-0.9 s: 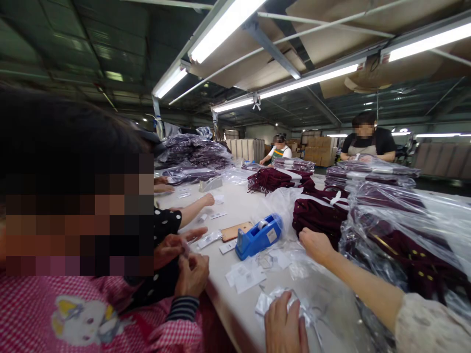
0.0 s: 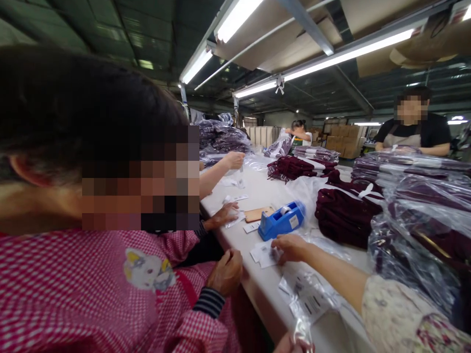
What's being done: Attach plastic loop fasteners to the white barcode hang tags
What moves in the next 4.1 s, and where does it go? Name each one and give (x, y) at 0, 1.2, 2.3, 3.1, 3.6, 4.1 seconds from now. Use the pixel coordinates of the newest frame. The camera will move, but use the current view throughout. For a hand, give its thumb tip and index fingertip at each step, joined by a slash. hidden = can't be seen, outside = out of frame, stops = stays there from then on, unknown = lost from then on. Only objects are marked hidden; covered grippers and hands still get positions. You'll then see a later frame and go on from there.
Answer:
white barcode hang tag: (268, 255) (309, 227) outside outside (420, 344) outside
small clear plastic sleeve: (302, 331) outside (359, 352) (358, 352) (361, 344) outside
left hand: (251, 263)/(253, 257) outside (361, 351)/outside outside (353, 347)/(354, 348) outside
right hand: (277, 260)/(274, 250) (314, 242)/(310, 234) outside outside outside outside

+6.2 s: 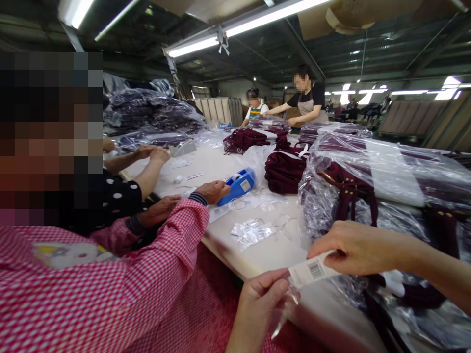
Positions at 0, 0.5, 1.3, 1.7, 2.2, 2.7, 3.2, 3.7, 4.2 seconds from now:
white barcode hang tag: (313, 270) (319, 275) (315, 282) (291, 269) (293, 270) (296, 271) (291, 286) (288, 302) (284, 309)
small clear plastic sleeve: (286, 308) (292, 305) (295, 309) (283, 295) (286, 299) (290, 300) (289, 303) (287, 309) (283, 314)
left hand: (291, 281)/(294, 275) (297, 280)/(299, 285) (304, 284)/(302, 294) (282, 273)/(282, 283) (282, 277)/(280, 281) (288, 279)/(285, 283) (288, 276)/(288, 280) (294, 280)/(289, 286) (284, 275)/(277, 274)
right hand: (333, 259)/(328, 275) (340, 263)/(323, 279) (327, 269)/(310, 278) (303, 253)/(311, 264) (303, 249)/(316, 263) (301, 250)/(315, 262) (298, 266)/(302, 275) (306, 295)/(291, 281) (291, 287)/(292, 291)

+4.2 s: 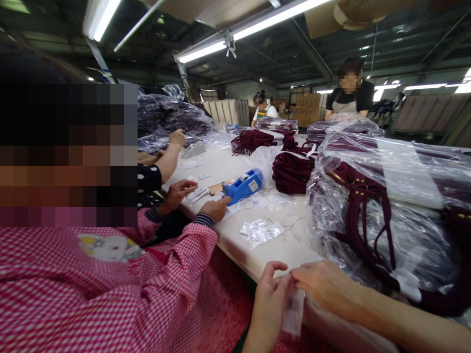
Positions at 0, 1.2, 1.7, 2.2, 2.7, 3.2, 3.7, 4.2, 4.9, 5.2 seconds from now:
white barcode hang tag: (293, 306) (273, 229) (273, 188) (258, 213) hidden hidden hidden hidden hidden hidden
small clear plastic sleeve: (292, 311) (271, 230) (272, 188) (258, 214) hidden hidden hidden hidden hidden hidden
small clear plastic sleeve: hidden hidden hidden hidden hidden hidden hidden (256, 233) (238, 272) (237, 272)
left hand: (293, 272)/(286, 271) (266, 260)/(256, 246) unknown
right hand: (300, 285)/(301, 288) (283, 218)/(286, 221) (283, 190)/(286, 191) (262, 206)/(263, 209) (257, 209)/(259, 209) (279, 197)/(280, 193) (279, 201)/(280, 197) (267, 193)/(267, 200) (245, 215)/(247, 211) (245, 216)/(247, 212)

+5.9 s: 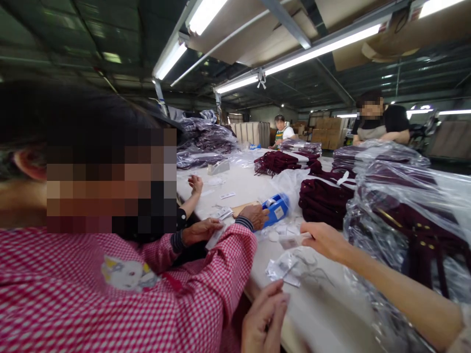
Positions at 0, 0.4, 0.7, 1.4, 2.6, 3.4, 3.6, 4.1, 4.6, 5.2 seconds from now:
white barcode hang tag: (294, 240) (338, 320) (337, 319) (334, 319) (327, 317) (383, 326) (380, 335) (372, 338) (389, 345) outside
small clear plastic sleeve: (280, 287) (322, 328) (324, 327) (319, 322) (317, 325) outside outside outside outside outside
left hand: (287, 311)/(294, 308) (332, 351)/outside (325, 333)/(334, 338) (316, 331)/(326, 336) (317, 332)/(326, 332) outside outside outside outside outside
right hand: (305, 243)/(303, 242) (350, 329)/(356, 335) (350, 329)/(359, 339) (370, 308)/(349, 282) (352, 321)/(346, 327) (408, 318)/(396, 336) (409, 320)/(401, 344) (405, 324)/(395, 344) (403, 324)/(385, 332) (401, 333)/(395, 346)

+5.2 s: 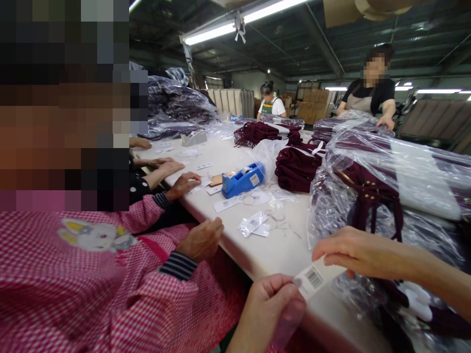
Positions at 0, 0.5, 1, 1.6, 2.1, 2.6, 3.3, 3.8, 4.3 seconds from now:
white barcode hang tag: (316, 277) (295, 297) (294, 303) (270, 281) (252, 227) hidden hidden hidden hidden
small clear plastic sleeve: (289, 316) (289, 314) (290, 313) (267, 287) (249, 228) hidden hidden hidden hidden
white barcode hang tag: (225, 204) (225, 204) (225, 204) (225, 204) (225, 204) (214, 211) (217, 211) (237, 186) (232, 184)
left hand: (302, 284)/(306, 299) (300, 280)/(305, 291) (299, 279)/(304, 286) (276, 258)/(271, 249) (244, 242)/(253, 238) (192, 241)/(208, 239) (195, 233)/(205, 237) (195, 227)/(199, 223) (194, 230)/(181, 243)
right hand: (327, 260)/(322, 270) (308, 266)/(300, 263) (303, 272)/(304, 281) (280, 262)/(279, 260) (261, 223)/(261, 225) (224, 210)/(221, 210) (223, 210)/(222, 210) (230, 183)/(230, 184) (230, 183)/(232, 183)

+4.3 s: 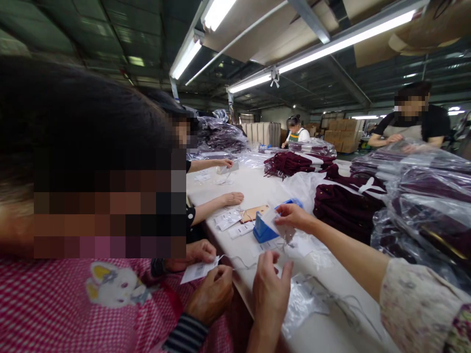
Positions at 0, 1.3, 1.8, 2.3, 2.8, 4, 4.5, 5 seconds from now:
white barcode hang tag: (275, 221) (280, 251) (320, 248) (366, 351) outside outside outside (367, 334)
left hand: (235, 281)/(220, 296) (272, 252)/(273, 247) (267, 242)/(266, 230) outside/(328, 307) (333, 348)/(332, 309) (336, 347)/(344, 344) (333, 350)/outside (344, 326)/(345, 333)
right hand: (273, 219)/(274, 219) (283, 243)/(284, 243) (336, 250)/(338, 253) outside outside unknown

